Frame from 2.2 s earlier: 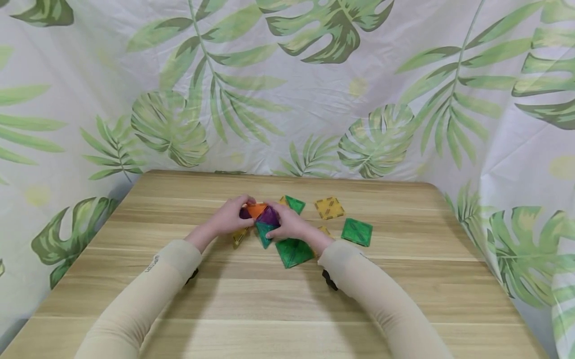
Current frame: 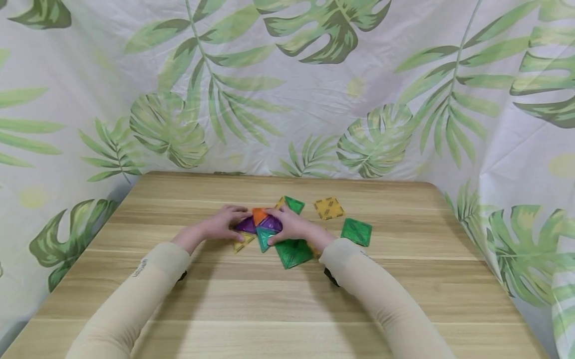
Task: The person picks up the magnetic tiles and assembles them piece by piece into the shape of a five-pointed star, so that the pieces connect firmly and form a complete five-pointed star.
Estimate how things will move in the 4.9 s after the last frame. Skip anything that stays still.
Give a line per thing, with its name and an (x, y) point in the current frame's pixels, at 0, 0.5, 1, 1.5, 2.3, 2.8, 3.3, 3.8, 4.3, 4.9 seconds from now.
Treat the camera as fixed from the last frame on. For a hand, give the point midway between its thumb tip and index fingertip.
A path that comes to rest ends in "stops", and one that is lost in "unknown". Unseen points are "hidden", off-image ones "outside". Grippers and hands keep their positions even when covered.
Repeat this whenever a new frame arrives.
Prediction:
multicolored five-triangle magnetic tile base: (257, 226) (255, 228) (255, 229) (254, 228) (255, 222) (255, 224) (254, 228) (253, 228) (252, 229) (246, 231)
left hand: (239, 225) (233, 225) (235, 222) (234, 227) (233, 222) (234, 223) (231, 225) (232, 224) (237, 224) (217, 213)
right hand: (255, 226) (255, 227) (257, 228) (257, 226) (261, 223) (255, 226) (257, 224) (256, 227) (257, 230) (248, 250)

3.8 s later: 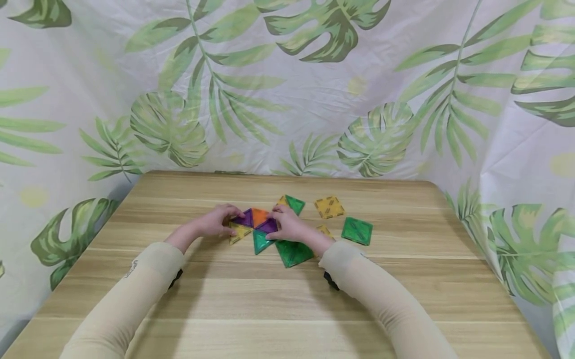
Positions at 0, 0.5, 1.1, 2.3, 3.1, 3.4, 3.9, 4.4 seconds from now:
left hand: (233, 222) (237, 223) (218, 211) (230, 220) (227, 213) (231, 214) (239, 219) (237, 218)
right hand: (256, 226) (257, 228) (249, 248) (254, 220) (257, 214) (257, 215) (251, 221) (263, 223)

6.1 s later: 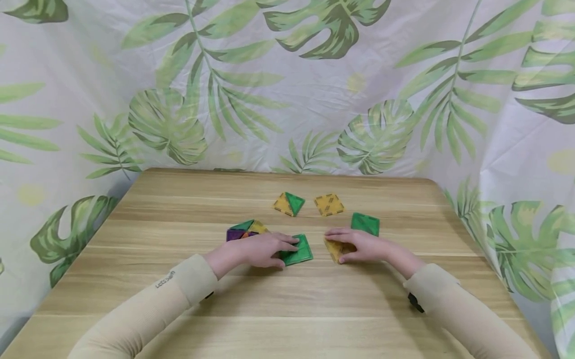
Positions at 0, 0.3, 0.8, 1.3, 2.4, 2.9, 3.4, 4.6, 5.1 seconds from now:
multicolored five-triangle magnetic tile base: (245, 230) (245, 230) (245, 230) (250, 240) (267, 246) (285, 249) (295, 249) stops
green magnetic tile pair: (299, 250) (303, 248) (301, 246) (301, 246) (312, 245) (325, 236) (329, 216) (282, 217) (280, 224)
yellow patterned magnetic tile pair: (338, 248) (346, 252) (356, 254) stops
green magnetic tile pair: (365, 224) (365, 224) (365, 224) hidden (374, 217) stops
left hand: (282, 256) (288, 253) (252, 220) (238, 233) (255, 240) (272, 243) (284, 230) (263, 210) (260, 220)
right hand: (321, 247) (329, 251) (338, 251) unknown

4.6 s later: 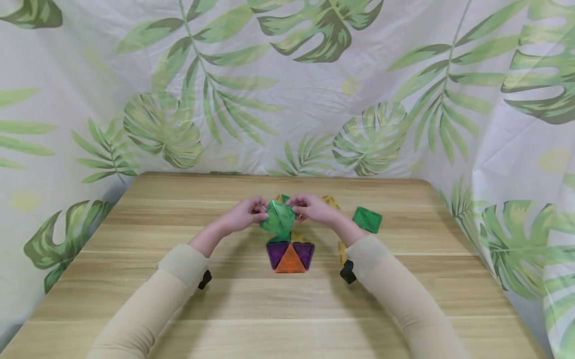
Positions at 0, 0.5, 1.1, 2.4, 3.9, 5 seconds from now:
green magnetic tile pair: (279, 218) (276, 226) (276, 230) (273, 242) stops
yellow patterned magnetic tile pair: (343, 251) (343, 251) (343, 251) (353, 252) (305, 215) (294, 225)
left hand: (259, 212) (256, 222) (257, 218) (252, 236) (286, 209) (275, 222)
right hand: (278, 207) (274, 216) (290, 215) (347, 248) (299, 200) (286, 214)

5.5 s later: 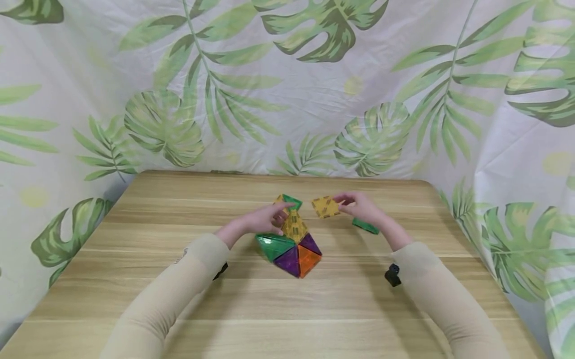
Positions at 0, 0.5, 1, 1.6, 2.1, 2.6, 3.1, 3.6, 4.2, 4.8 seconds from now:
green magnetic tile pair: (275, 246) (273, 248) (281, 257) (287, 264) (289, 267) stops
yellow patterned magnetic tile pair: (295, 226) (293, 227) (289, 228) (280, 242) (278, 245) (278, 245) (278, 245) (278, 245) (278, 245) (273, 250)
green magnetic tile pair: (366, 225) (368, 221) (370, 221) (366, 223) (342, 211) (306, 207) (300, 215) (296, 224) (296, 226) (289, 227)
left hand: (280, 218) (281, 221) (275, 224) (263, 234) (268, 227) (287, 202) (281, 208) (278, 222) (278, 217) (274, 219)
right hand: (324, 203) (362, 214) (364, 220) (363, 214) (340, 206) (306, 202) (297, 211) (294, 220) (312, 203) (317, 211)

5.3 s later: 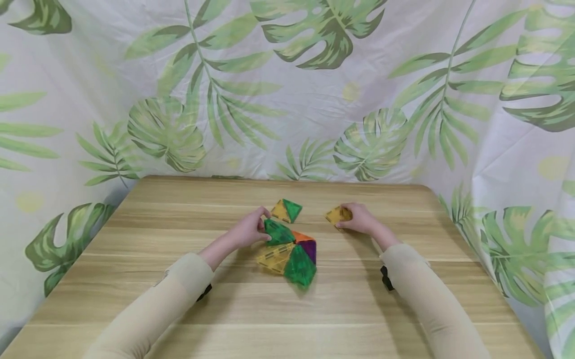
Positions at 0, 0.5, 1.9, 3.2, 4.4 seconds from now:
green magnetic tile pair: (300, 267) (311, 268) (315, 270) (315, 270) (318, 264)
yellow patterned magnetic tile pair: (273, 259) (283, 267) (286, 271) (286, 271) (291, 270)
green magnetic tile pair: (279, 232) (279, 242) (278, 246) stops
yellow patterned magnetic tile pair: (338, 215) (341, 220) (304, 212) (299, 230) (291, 229)
yellow and green magnetic tile pair: (287, 210) (287, 210) (287, 210) (287, 210) (329, 212)
left hand: (261, 227) (259, 236) (286, 200) (271, 225) (263, 247)
right hand: (328, 213) (331, 217) (303, 202) (300, 210) (335, 218)

